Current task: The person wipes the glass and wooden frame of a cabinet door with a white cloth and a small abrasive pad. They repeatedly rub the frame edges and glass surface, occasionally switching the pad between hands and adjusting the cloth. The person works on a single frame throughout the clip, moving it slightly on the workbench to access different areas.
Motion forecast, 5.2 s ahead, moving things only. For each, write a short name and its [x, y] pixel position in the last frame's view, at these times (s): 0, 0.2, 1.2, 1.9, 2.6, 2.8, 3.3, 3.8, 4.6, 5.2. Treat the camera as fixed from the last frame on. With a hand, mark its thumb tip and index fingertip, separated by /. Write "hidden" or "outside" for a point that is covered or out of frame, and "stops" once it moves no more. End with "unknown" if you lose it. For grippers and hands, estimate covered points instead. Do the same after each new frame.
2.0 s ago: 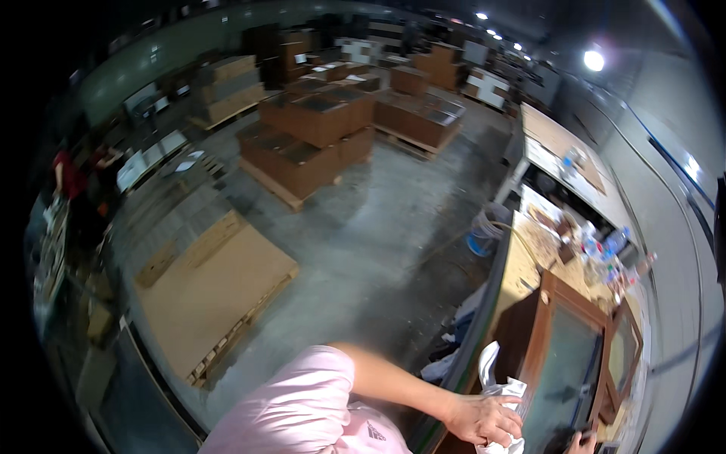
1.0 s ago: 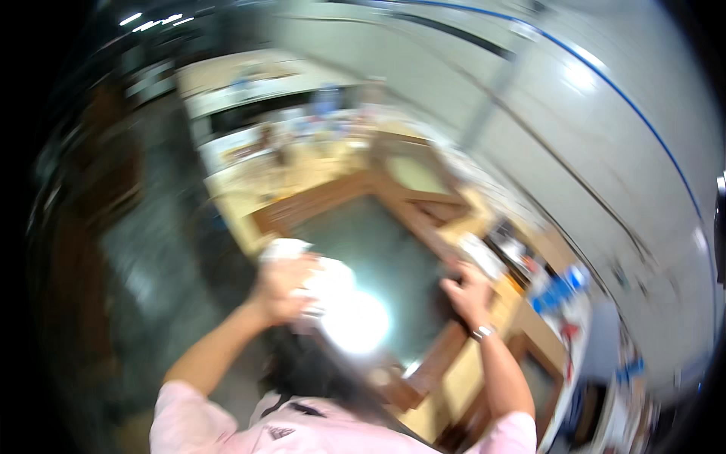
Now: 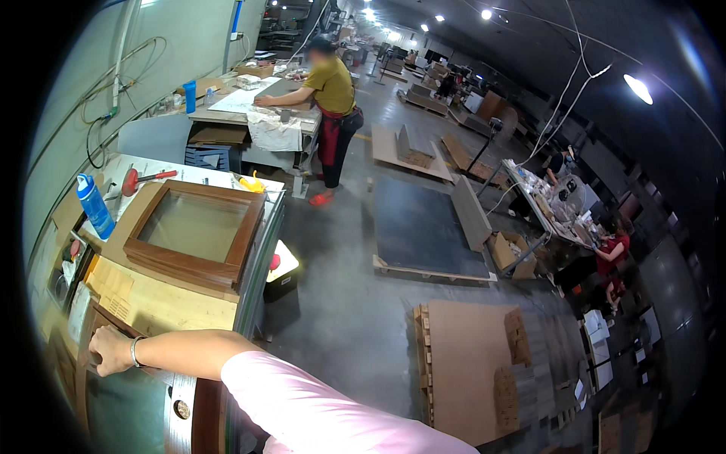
white cloth: hidden hidden hidden [192, 448] [221, 387] [159, 384] [146, 399] [149, 406] hidden [148, 443]
small gray abrasive pad: [95, 356] [91, 367] [98, 346] [95, 350] [93, 349] [88, 336] [94, 324] [94, 328] [103, 329] [109, 321]
large wood-framed glass cabinet door: [136, 409] [136, 409] [136, 409] [136, 409] [136, 409] [136, 409] [136, 409] [136, 409] [146, 427] [149, 407]
left hand: [129, 432]/[117, 419] outside unknown
right hand: [106, 369]/[105, 357] [104, 369]/[107, 363] [105, 355]/[104, 349] [103, 361]/[101, 352] [100, 357]/[103, 352] [91, 342]/[92, 347] [97, 328]/[98, 336] [98, 335]/[99, 340] [107, 338]/[108, 340] [111, 329]/[114, 331]

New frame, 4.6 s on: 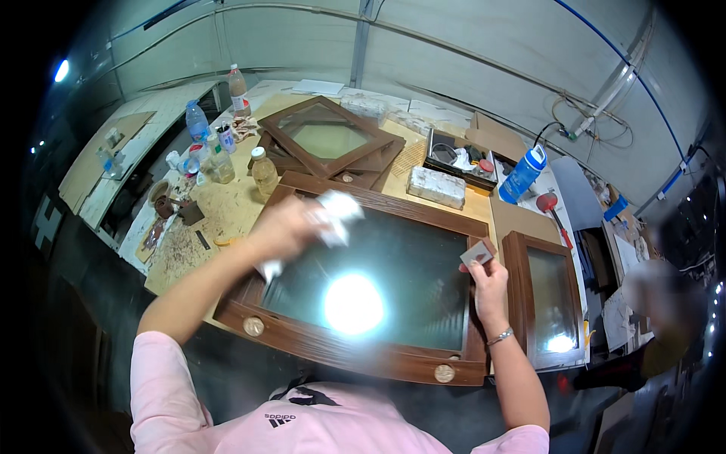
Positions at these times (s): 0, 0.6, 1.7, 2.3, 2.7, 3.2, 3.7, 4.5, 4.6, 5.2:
white cloth: [329, 221] [372, 302] [386, 278] [425, 325] [420, 330] [417, 324] [412, 321] [426, 320] [427, 319] [410, 321]
small gray abrasive pad: [479, 254] [489, 263] [366, 246] [211, 233] [236, 231] [289, 217] [468, 224] [486, 198] [484, 214] [380, 167]
large wood-framed glass cabinet door: [365, 278] [384, 281] [370, 280] [370, 280] [370, 280] [370, 280] [375, 272] [386, 268] [387, 269] [360, 275]
left hand: [317, 236]/[327, 224] [342, 327]/[363, 332] [344, 255]/[355, 237] [196, 231]/[205, 218] [222, 231]/[232, 216] [277, 216]/[287, 200] [470, 229]/[468, 217] [485, 206]/[484, 192] [484, 228]/[483, 215] [383, 166]/[377, 170]
right hand: [473, 260]/[467, 258] [484, 268]/[478, 267] [361, 295]/[373, 270] [399, 357]/[394, 341] [379, 372]/[384, 345] [383, 379]/[385, 347] [382, 374]/[395, 345] [398, 355]/[401, 348] [399, 355]/[401, 348] [386, 373]/[398, 346]

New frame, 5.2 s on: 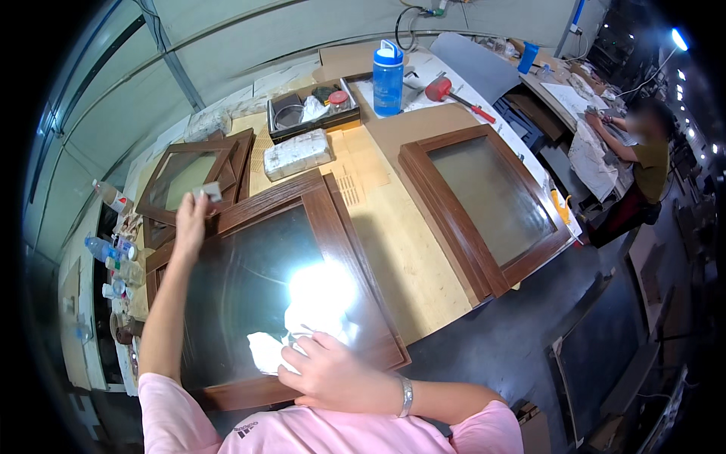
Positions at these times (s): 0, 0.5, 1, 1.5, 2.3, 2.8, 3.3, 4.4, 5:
white cloth: [289, 343] [346, 214] [435, 214] [381, 183] [364, 184] [372, 187] [446, 377] [332, 247] [311, 195]
small gray abrasive pad: [208, 194] [227, 183] [237, 182] [237, 185] [238, 181] [239, 179] [241, 178] [239, 167] [233, 166]
large wood-framed glass cabinet door: [267, 295] [286, 289] [299, 290] [297, 295] [298, 291] [301, 288] [304, 291] [289, 253] [288, 243]
left hand: [207, 193]/[210, 197] [219, 183]/[229, 185] [230, 181]/[241, 188] [231, 184]/[241, 189] [233, 179]/[241, 185] [233, 178]/[241, 185] [234, 178]/[243, 182] [232, 166]/[240, 166] [225, 168]/[235, 167]
right hand: [301, 400]/[291, 372] [356, 214]/[353, 196] [435, 185]/[432, 193] [368, 170]/[377, 183] [357, 174]/[373, 180] [365, 174]/[380, 182] [446, 363]/[454, 362] [344, 263]/[350, 255] [320, 218]/[324, 212]

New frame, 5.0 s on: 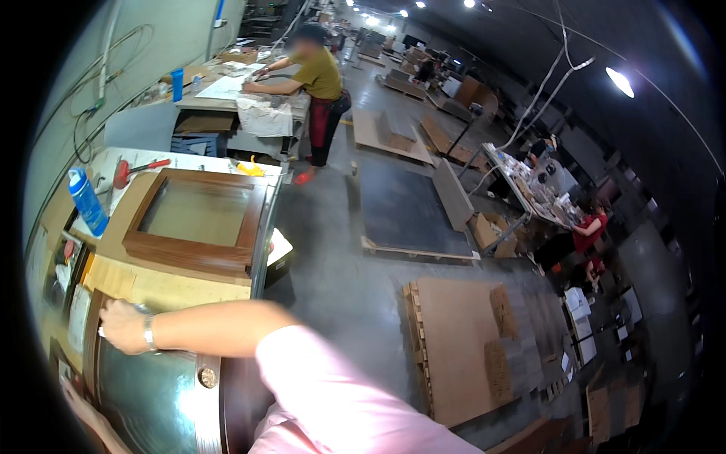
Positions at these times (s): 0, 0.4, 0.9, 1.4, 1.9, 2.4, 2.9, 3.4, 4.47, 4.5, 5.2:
white cloth: [104, 330] [112, 314] [111, 304] [115, 294] [115, 294] [114, 292] [114, 285] hidden hidden hidden hidden
large wood-framed glass cabinet door: [145, 397] [158, 414] [165, 415] [169, 411] [170, 395] [171, 393] [173, 391] [145, 395] [163, 447] [161, 445] [162, 440]
right hand: [122, 339]/[120, 333] [122, 308]/[122, 304] [119, 301]/[117, 292] [118, 300]/[122, 282] [120, 299]/[123, 283] [120, 297]/[123, 281] [119, 289]/[125, 274] [103, 295]/[100, 273] unknown

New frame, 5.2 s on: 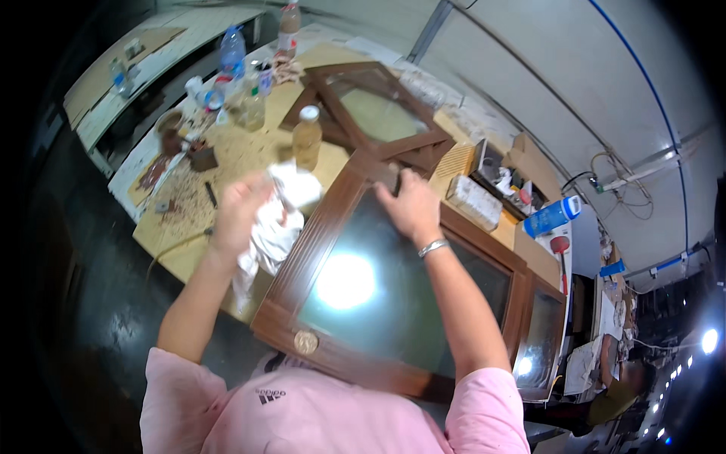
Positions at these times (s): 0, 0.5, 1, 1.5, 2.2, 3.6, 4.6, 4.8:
white cloth: [276, 221] [234, 257] [375, 259] [449, 279] [485, 329] [322, 186] [221, 220] [256, 225]
large wood-framed glass cabinet door: [397, 284] [396, 293] [412, 297] [417, 307] [423, 309] [515, 210] [406, 279] [401, 284]
left hand: [273, 195]/[289, 182] [231, 275]/[240, 255] [343, 265]/[375, 248] [434, 302]/[456, 301] [471, 327]/[485, 324] [337, 155]/[334, 157] [201, 190]/[210, 178] [252, 195]/[263, 180]
right hand: [380, 188]/[404, 173] [395, 227]/[411, 193] [410, 397]/[422, 378] [410, 408]/[418, 394] [402, 405]/[408, 398] [612, 261]/[631, 247] [465, 216]/[477, 227] [457, 229]/[468, 224]

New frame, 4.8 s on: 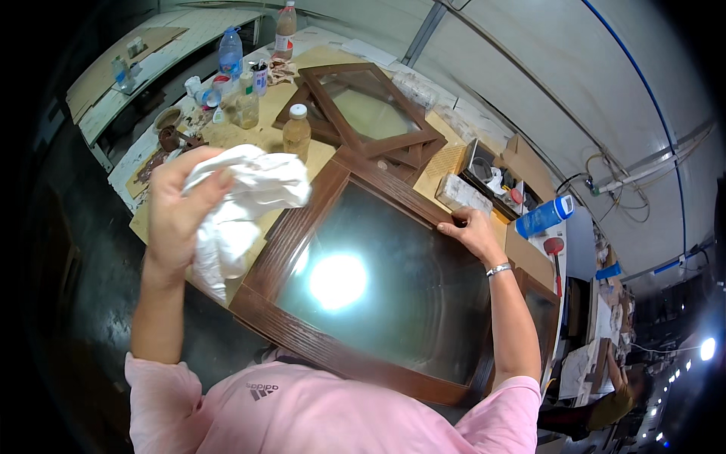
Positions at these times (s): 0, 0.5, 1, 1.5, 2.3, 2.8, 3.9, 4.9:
white cloth: [238, 204] [384, 318] [384, 318] [386, 305] [470, 254] [450, 224] [447, 225] [433, 210]
small gray abrasive pad: [165, 197] [165, 197] [165, 197] [165, 197] [165, 197] [165, 197] [165, 197] [197, 176]
thin metal scraper blade: [231, 253] [231, 253] [231, 253] [236, 248] [269, 242] [305, 232] [210, 242] [209, 233]
left hand: [235, 175]/[246, 163] [306, 263]/[311, 207] [242, 228]/[244, 204] [228, 252]/[226, 241] [260, 257]/[260, 242] [294, 249]/[301, 239] [204, 249]/[205, 241] [195, 185]/[195, 170]
right hand: [443, 225]/[455, 220] [489, 295]/[509, 272] [464, 320]/[486, 283] [432, 316]/[431, 302] [479, 247]/[472, 230] [417, 211]/[429, 211] [421, 209]/[432, 212] [398, 182]/[409, 195]

